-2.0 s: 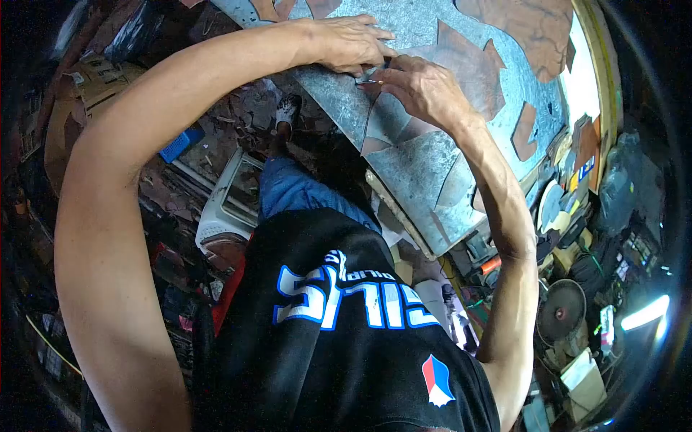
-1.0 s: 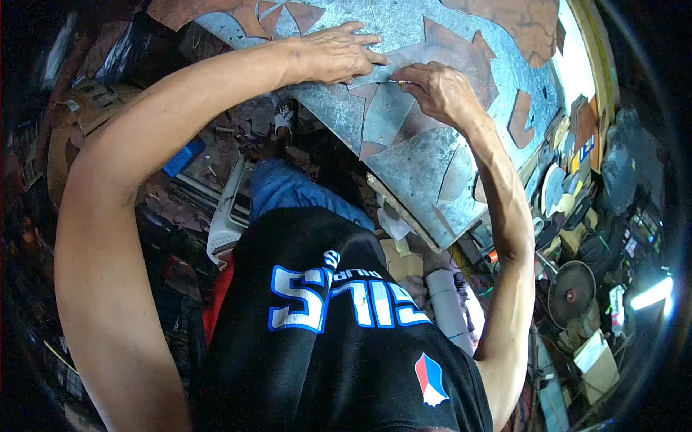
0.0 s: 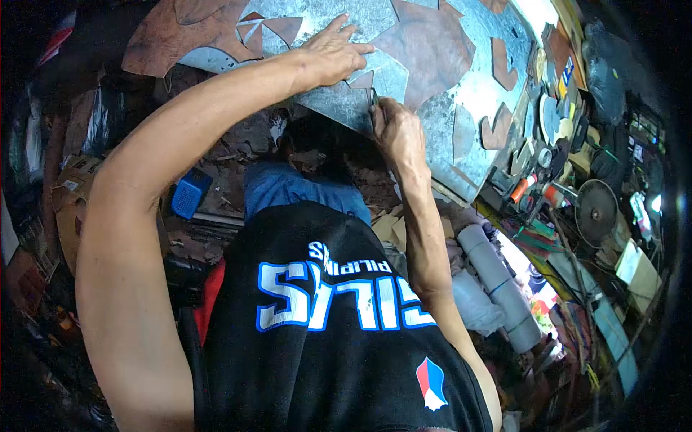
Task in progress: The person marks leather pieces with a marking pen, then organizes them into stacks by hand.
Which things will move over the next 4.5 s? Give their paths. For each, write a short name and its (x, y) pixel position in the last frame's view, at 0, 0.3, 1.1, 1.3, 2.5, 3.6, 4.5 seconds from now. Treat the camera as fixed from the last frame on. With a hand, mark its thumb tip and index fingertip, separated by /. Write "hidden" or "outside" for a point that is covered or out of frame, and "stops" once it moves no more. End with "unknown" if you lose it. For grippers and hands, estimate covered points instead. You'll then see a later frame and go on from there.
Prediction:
small marking pen tool: (374, 97) (373, 110) (373, 123) (373, 125) (418, 95) (490, 127) (448, 129)
gray V-shaped pattern template: (388, 78) (389, 82) (391, 98) (392, 95) (381, 110) (427, 123) (427, 123)
left hand: (346, 70)/(350, 66) (356, 65)/(361, 64) (370, 101)/(387, 63) (370, 101)/(386, 62) (380, 72)/(372, 70) (404, 96)/(395, 80) (461, 138)/(456, 127)
right hand: (379, 107)/(380, 104) (379, 126)/(382, 120) (386, 146)/(387, 134) (387, 150)/(389, 135) (416, 118)/(425, 98) (488, 133)/(487, 133) (472, 138)/(471, 130)

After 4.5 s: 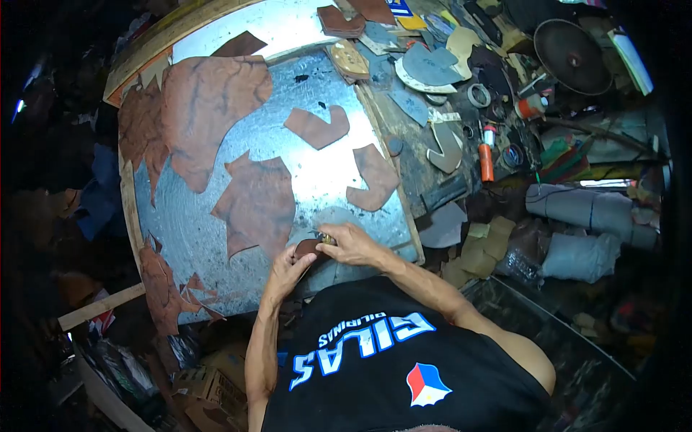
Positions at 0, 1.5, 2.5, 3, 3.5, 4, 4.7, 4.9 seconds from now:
small marking pen tool: (327, 239) (410, 157) stops
brown V-shaped leather piece: (308, 251) (321, 129) (319, 131) (316, 156) (316, 203) (319, 204) (307, 207) (304, 200)
brown V-shaped leather cutouts: (375, 181) (375, 181) (375, 181) (386, 179) (383, 185) (387, 190) (373, 158) hidden
left hand: (314, 257)/(311, 247) (270, 219)/(263, 220) (302, 127)/(283, 107) (290, 140)/(290, 131) (300, 182)/(288, 164) (304, 191)/(296, 176) (283, 191)/(285, 186) (294, 196)/(295, 187)
right hand: (320, 248)/(321, 235) (346, 121)/(348, 120) (383, 184)/(393, 169) (396, 180)/(399, 173) (393, 185)/(401, 172) (399, 193)/(402, 182) (381, 185)/(380, 166) (304, 243)/(299, 223)

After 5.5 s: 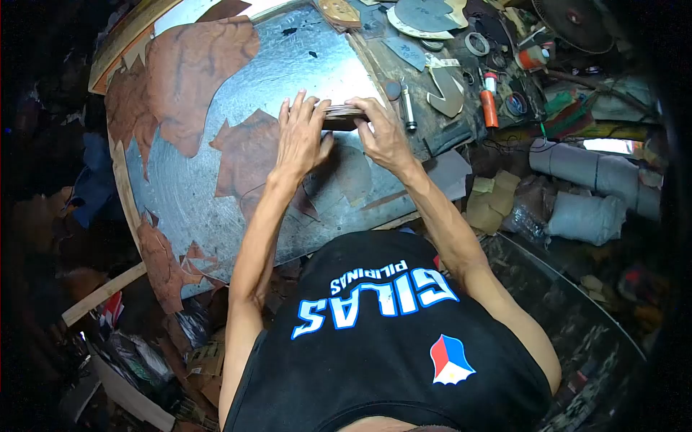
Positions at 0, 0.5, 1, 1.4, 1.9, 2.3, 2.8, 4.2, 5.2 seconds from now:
gray V-shaped pattern template: hidden hidden hidden hidden (319, 231) (317, 256) (252, 189) hidden outside
brown V-shaped leather piece: (341, 113) (339, 107) (317, 148) (270, 174) (237, 212) (242, 205) hidden (314, 113) hidden
left hand: (327, 133)/(322, 100) (339, 131)/(329, 119) (299, 162)/(299, 147) (260, 186)/(256, 168) (225, 222)/(219, 209) (228, 216)/(223, 203) (229, 192)/(240, 171) (314, 132)/(306, 125) (280, 121)/(267, 110)
right hand: (364, 122)/(353, 101) (354, 123)/(361, 91) (335, 151)/(325, 133) (295, 169)/(291, 152) (337, 244)/(315, 218) (336, 265)/(306, 241) (262, 195)/(256, 160) (338, 115)/(325, 97) outside

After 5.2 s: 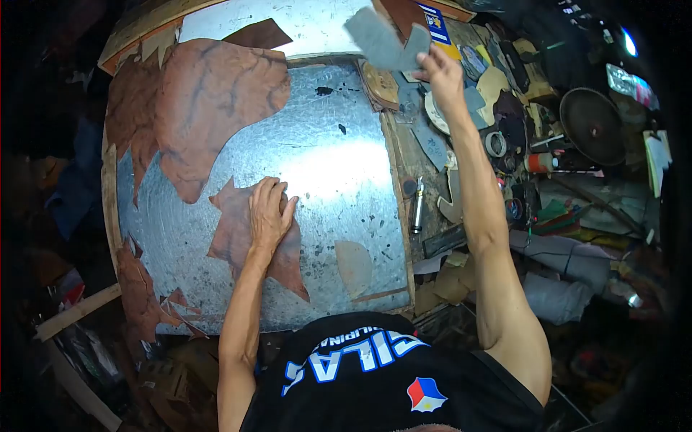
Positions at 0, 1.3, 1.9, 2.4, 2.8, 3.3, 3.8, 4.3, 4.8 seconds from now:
gray V-shaped pattern template: (384, 45) (379, 29) (379, 29) (379, 29) (379, 29) (379, 28) hidden hidden hidden
jagged brown leather scrap: (251, 232) (251, 232) (251, 249) (230, 292) (231, 273) (160, 335) stops
thick stack of leather cutouts: (378, 34) (378, 34) (378, 34) (378, 34) (378, 34) (377, 34) (283, 88) (202, 319) (175, 294)
left hand: (294, 200)/(284, 185) (290, 198)/(284, 188) (288, 198)/(285, 191) (261, 229)/(256, 211) (264, 226)/(258, 209) (269, 225)/(257, 207) (251, 234)/(212, 193) (210, 310)/(224, 275) (156, 261)/(197, 265)
right hand: (417, 57)/(417, 44) (411, 46)/(416, 50) (310, 295)/(313, 274) (311, 292)/(313, 275) (402, 108)/(406, 107) (396, 37)/(393, 43) (325, 99)/(347, 53) (176, 341)/(177, 272) (186, 311)/(190, 280)

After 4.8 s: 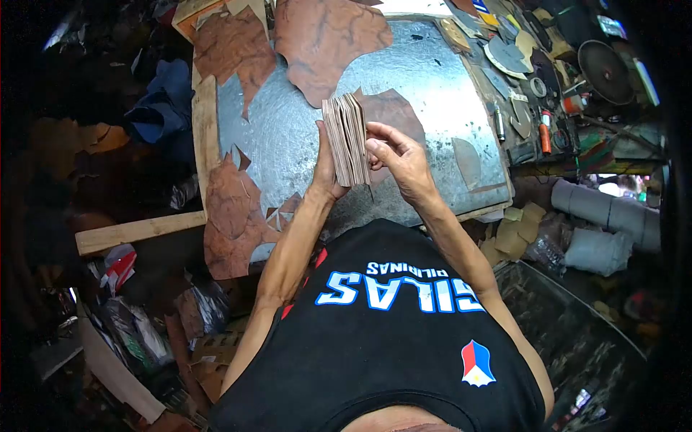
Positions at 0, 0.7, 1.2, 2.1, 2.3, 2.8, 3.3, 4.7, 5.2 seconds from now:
thick stack of leather cutouts: (346, 140) (348, 135) (355, 136) (355, 136) (354, 135) (344, 141) (350, 139) (360, 137) (358, 137)
left hand: (313, 122)/(363, 124) (315, 117)/(366, 121) (321, 118)/(365, 114) (321, 119)/(366, 115) (321, 120)/(366, 117) (323, 125)/(361, 118) (335, 126)/(362, 117) (325, 120)/(369, 121) (322, 122)/(367, 120)
right hand: (371, 143)/(367, 126) (371, 135)/(365, 124) (380, 141)/(380, 118) (372, 148)/(372, 132) (369, 149)/(372, 133) (362, 161)/(365, 142) (374, 153)/(368, 139) (370, 154)/(377, 132) (367, 158)/(374, 134)

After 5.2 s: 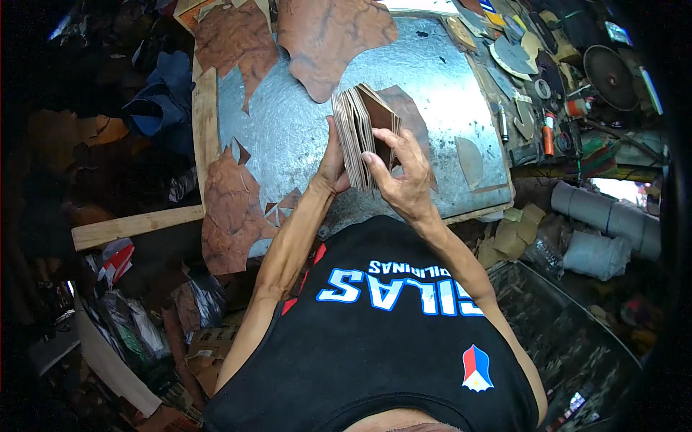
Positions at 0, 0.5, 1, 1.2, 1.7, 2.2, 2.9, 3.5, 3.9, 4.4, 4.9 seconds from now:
gray V-shaped pattern template: hidden hidden hidden hidden hidden hidden (414, 127) (443, 80) (463, 72) stops
thick stack of leather cutouts: (361, 134) (362, 133) (365, 131) (367, 135) (366, 137) (368, 142) (385, 135) (369, 161) (361, 161) (389, 139) (372, 161)
left hand: (324, 117)/(371, 116) (326, 117)/(375, 119) (331, 115)/(369, 117) (339, 118)/(375, 120) (333, 119)/(372, 122) (338, 126)/(374, 128) (365, 130)/(385, 122) (352, 151)/(358, 147) (343, 151)/(348, 147) (345, 124)/(388, 118) (328, 134)/(379, 133)
right hand: (370, 155)/(378, 131) (376, 156)/(381, 132) (388, 148)/(395, 132) (400, 144)/(399, 131) (405, 140)/(397, 132) (411, 143)/(409, 121) (415, 138)/(410, 125) (464, 74)/(461, 65) (483, 79)/(486, 73) (414, 164)/(417, 130) (393, 169)/(391, 145)

